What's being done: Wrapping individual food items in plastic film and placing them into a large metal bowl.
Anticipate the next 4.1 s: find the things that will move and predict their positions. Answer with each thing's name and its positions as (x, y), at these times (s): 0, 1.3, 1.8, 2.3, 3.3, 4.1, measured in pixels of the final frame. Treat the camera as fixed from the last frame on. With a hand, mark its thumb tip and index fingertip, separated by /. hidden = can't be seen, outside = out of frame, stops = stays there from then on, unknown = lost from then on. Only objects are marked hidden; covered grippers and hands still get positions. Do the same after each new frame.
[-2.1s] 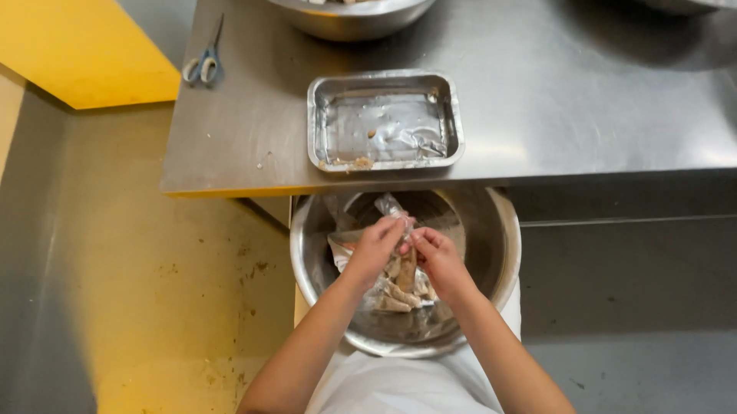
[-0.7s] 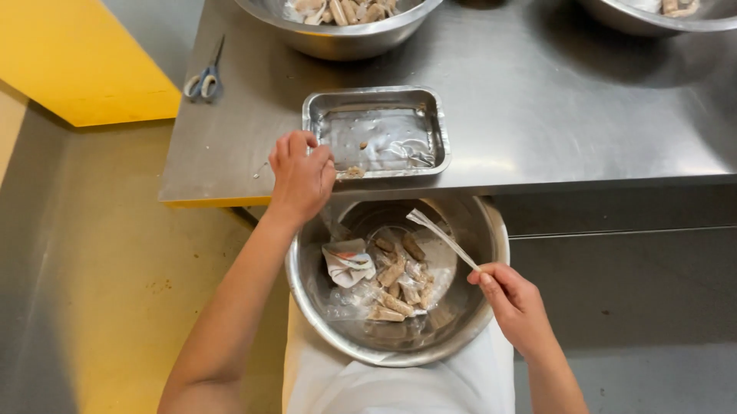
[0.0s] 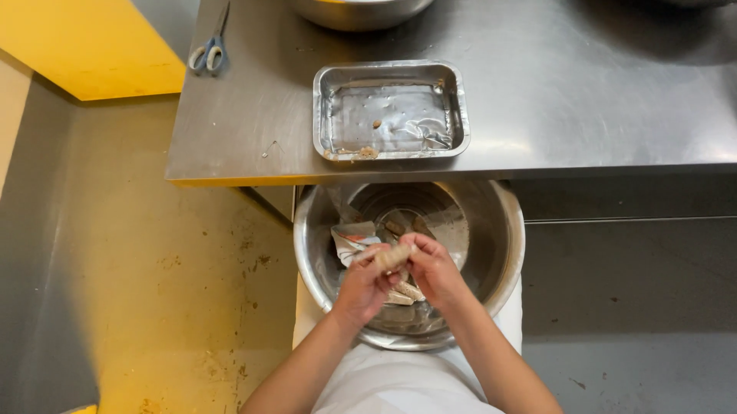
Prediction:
white cloth with orange stripe: (352, 240) (352, 240) (352, 240) (352, 240) (352, 240) (373, 259)
film-wrapped brown food roll: (393, 256) (400, 249) (411, 267) (417, 273) (405, 296) (391, 289)
left hand: (384, 247)/(394, 253) (336, 196)/(338, 193) (292, 148)/(292, 144) (413, 270)/(411, 270) (397, 266)/(400, 261) (349, 257)/(352, 236)
right hand: (403, 249)/(399, 249) (419, 236)/(417, 234) (428, 256)/(428, 252) (417, 270)/(413, 266) (405, 281)/(396, 279) (386, 276)/(381, 281)

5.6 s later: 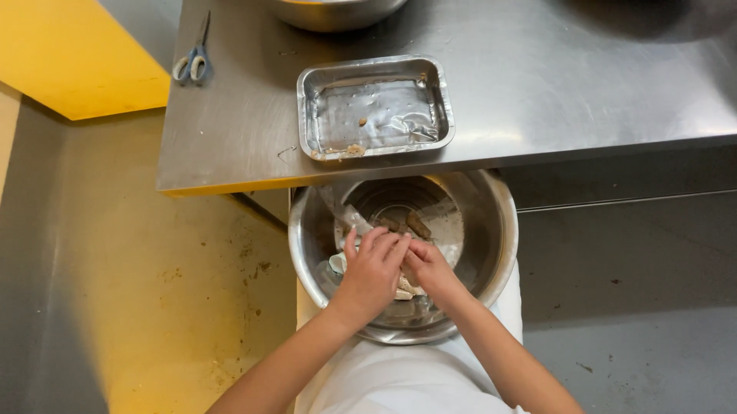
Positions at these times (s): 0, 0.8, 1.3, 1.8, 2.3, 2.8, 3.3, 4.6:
white cloth with orange stripe: (340, 263) (340, 263) (340, 263) (340, 263) (340, 263) (340, 263) (340, 263) (413, 271)
film-wrapped brown food roll: (405, 255) (467, 254) (371, 228) (374, 267) (391, 237) (402, 244) (416, 263) (417, 284)
left hand: (396, 256)/(405, 238) (328, 172)/(340, 138) (382, 250)/(392, 259) (294, 171)/(287, 149) (371, 220)/(376, 227) (283, 147)/(285, 135) (409, 263)/(410, 261) (392, 278)/(394, 253)
right hand: (397, 246)/(391, 258) (463, 250)/(453, 259) (398, 228)/(392, 230) (391, 254)/(388, 251) (411, 228)/(409, 226) (422, 240)/(420, 239) (416, 259)/(411, 257) (411, 274)/(404, 276)

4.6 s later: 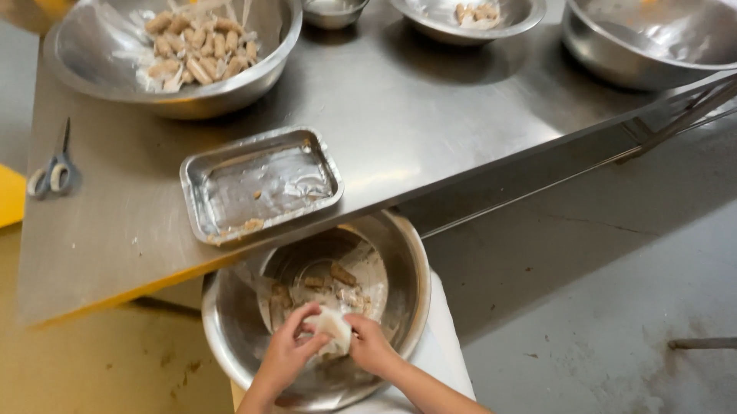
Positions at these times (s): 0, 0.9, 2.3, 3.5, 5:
white cloth with orange stripe: (329, 329) (276, 322) stops
film-wrapped brown food roll: (349, 337) (232, 235) hidden hidden hidden
film-wrapped brown food roll: hidden hidden (313, 326) (342, 291) (353, 355)
left hand: (324, 338)/(320, 312) (256, 276)/(257, 247) (234, 275)/(245, 277) (336, 296)/(338, 293) (328, 319)/(342, 313)
right hand: (341, 328)/(334, 333) (338, 270)/(348, 272) (320, 327)/(319, 342) (342, 292)/(335, 289) (341, 327)/(340, 339)

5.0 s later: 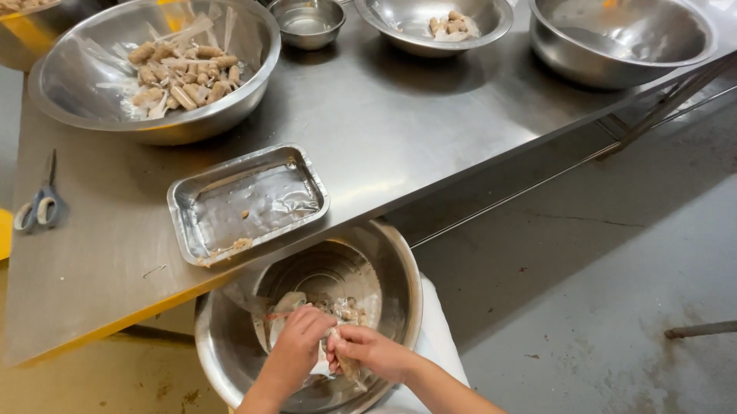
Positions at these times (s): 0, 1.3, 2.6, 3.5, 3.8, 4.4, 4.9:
white cloth with orange stripe: (286, 313) (286, 313) (286, 313) (285, 331) (290, 346) (277, 349) (244, 333)
film-wrapped brown food roll: (348, 366) (381, 312) (323, 337) (346, 351) (332, 352) (328, 357) hidden
left hand: (322, 331)/(335, 324) (230, 281)/(214, 249) (318, 340)/(316, 338) (307, 353)/(307, 346) (320, 329)/(321, 325) (307, 351)/(315, 339) (276, 289)/(285, 253)
right hand: (334, 338)/(335, 350) (375, 313)/(372, 321) (327, 334)/(323, 323) (336, 330)/(330, 339) (328, 336)/(324, 347) (324, 359)/(325, 366) (349, 231)/(349, 219)

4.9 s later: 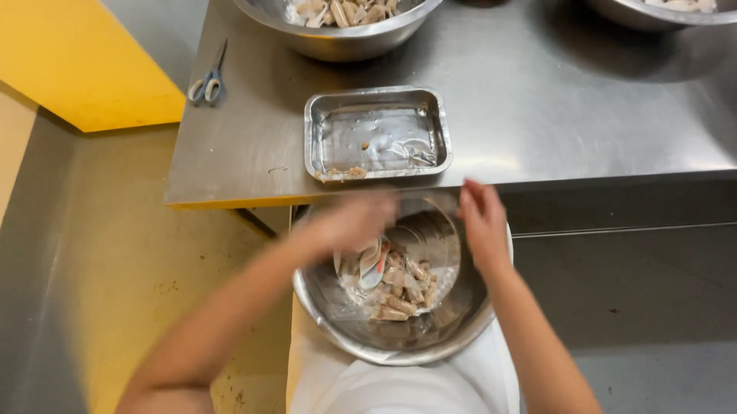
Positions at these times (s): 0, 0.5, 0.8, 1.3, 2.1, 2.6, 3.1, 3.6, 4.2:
film-wrapped brown food roll: hidden hidden hidden hidden (404, 308) (399, 304) (411, 287) (416, 254) (413, 272)
left hand: (379, 220)/(397, 189) (299, 195)/(316, 155) (368, 186)/(387, 144) (313, 258)/(327, 233) (403, 234)/(409, 243) (368, 221)/(373, 232) (271, 194)/(271, 182) (410, 245)/(407, 248) (274, 154)/(280, 154)
right hand: (463, 191)/(466, 179) (448, 152)/(447, 153) (448, 153)/(447, 154) (451, 156)/(462, 151) (414, 270)/(407, 277) (404, 282)/(401, 295) (411, 287)/(402, 294) (426, 242)/(422, 240) (415, 266)/(414, 265)

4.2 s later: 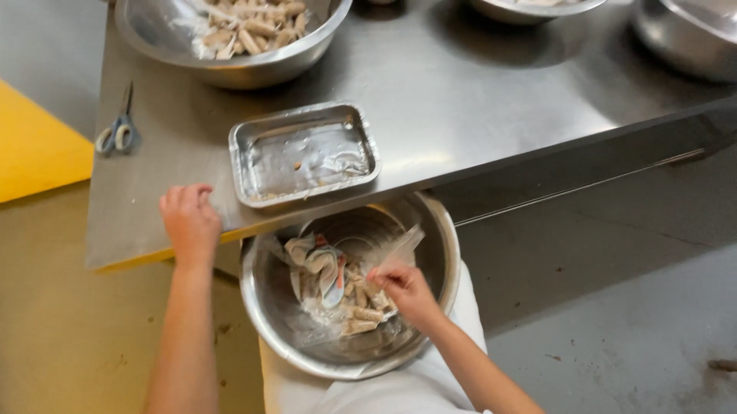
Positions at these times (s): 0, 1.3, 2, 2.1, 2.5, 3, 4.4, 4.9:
white cloth with orange stripe: (319, 267) (319, 267) (319, 267) (319, 267) (319, 267) (343, 276) (280, 277) (280, 277)
film-wrapped brown food roll: (371, 285) (364, 290) (367, 322) (366, 318) (367, 320) (366, 299) hidden hidden
left hand: (207, 196)/(215, 195) (364, 292)/(366, 284) (363, 318)/(365, 314) (363, 317)/(365, 315) (346, 275)/(346, 270) (354, 284)/(347, 289) (358, 251)/(367, 250) (315, 236)/(326, 249)
right hand: (372, 279)/(371, 278) (369, 287)/(367, 290) (370, 321)/(368, 317) (372, 319)/(366, 311) (364, 298)/(358, 297) (361, 291)/(358, 297) (352, 274)/(346, 280) (358, 295)/(351, 303)

